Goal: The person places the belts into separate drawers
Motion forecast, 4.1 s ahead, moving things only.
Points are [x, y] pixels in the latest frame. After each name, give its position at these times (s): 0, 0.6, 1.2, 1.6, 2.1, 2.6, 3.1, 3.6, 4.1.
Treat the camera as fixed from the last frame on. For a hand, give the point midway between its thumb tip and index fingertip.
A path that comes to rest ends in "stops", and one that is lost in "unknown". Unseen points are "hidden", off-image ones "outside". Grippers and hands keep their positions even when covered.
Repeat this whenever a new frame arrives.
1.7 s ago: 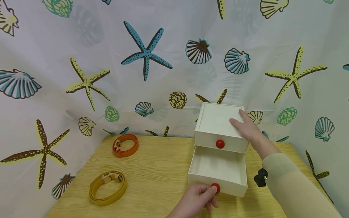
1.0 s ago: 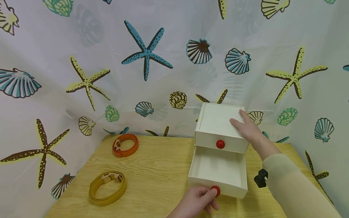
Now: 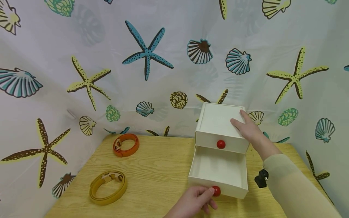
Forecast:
left hand: [202, 185] [198, 183] [192, 181] [188, 180] [182, 178] [176, 174] [172, 169] [167, 162] [162, 157]

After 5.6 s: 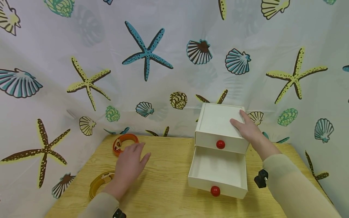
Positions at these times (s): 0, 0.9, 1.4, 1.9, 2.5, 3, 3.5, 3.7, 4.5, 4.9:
left hand: [141, 145] [134, 140] [133, 139] [131, 140] [131, 142] [130, 144] [130, 145] [131, 146] [132, 147] [133, 148]

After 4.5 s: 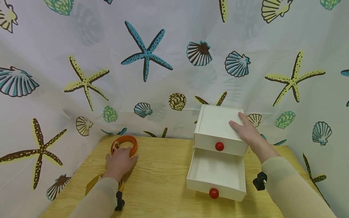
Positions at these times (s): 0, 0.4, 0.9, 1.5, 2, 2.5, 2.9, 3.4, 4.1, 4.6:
orange coiled belt: [124, 146] [126, 147] [126, 149] [128, 150] [128, 150] [129, 149] [129, 149] [132, 148] [141, 145] [148, 143]
left hand: [130, 148] [131, 149] [132, 150] [132, 150] [132, 151] [132, 149] [132, 149] [135, 147] [142, 145] [147, 145]

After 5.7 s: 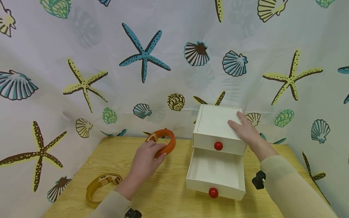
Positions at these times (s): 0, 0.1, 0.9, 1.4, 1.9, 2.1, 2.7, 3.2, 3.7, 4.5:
orange coiled belt: [161, 142] [163, 142] [172, 145] [178, 147] [184, 151] [186, 153] [195, 159] [200, 165] [204, 168] [208, 169]
left hand: [158, 146] [159, 146] [167, 151] [173, 154] [178, 158] [180, 161] [187, 167] [192, 172] [194, 174] [198, 174]

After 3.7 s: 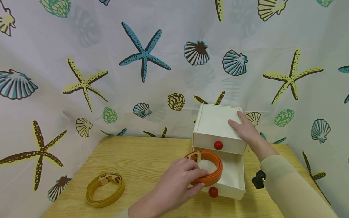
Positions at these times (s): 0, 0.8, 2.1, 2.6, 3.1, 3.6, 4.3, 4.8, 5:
orange coiled belt: [203, 167] [208, 169] [215, 170] [217, 169] [218, 169] [219, 168] [220, 166] stops
left hand: [194, 173] [198, 173] [206, 170] [207, 170] [207, 169] [209, 168] stops

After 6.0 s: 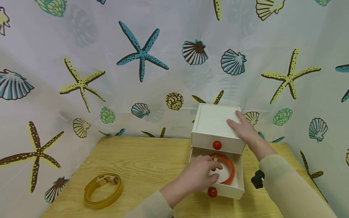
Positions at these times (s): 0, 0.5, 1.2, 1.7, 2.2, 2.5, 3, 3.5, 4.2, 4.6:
left hand: [206, 166] [207, 167] [203, 168] [205, 173] [206, 179] [206, 182] [205, 185] [203, 192] [202, 194] [201, 194]

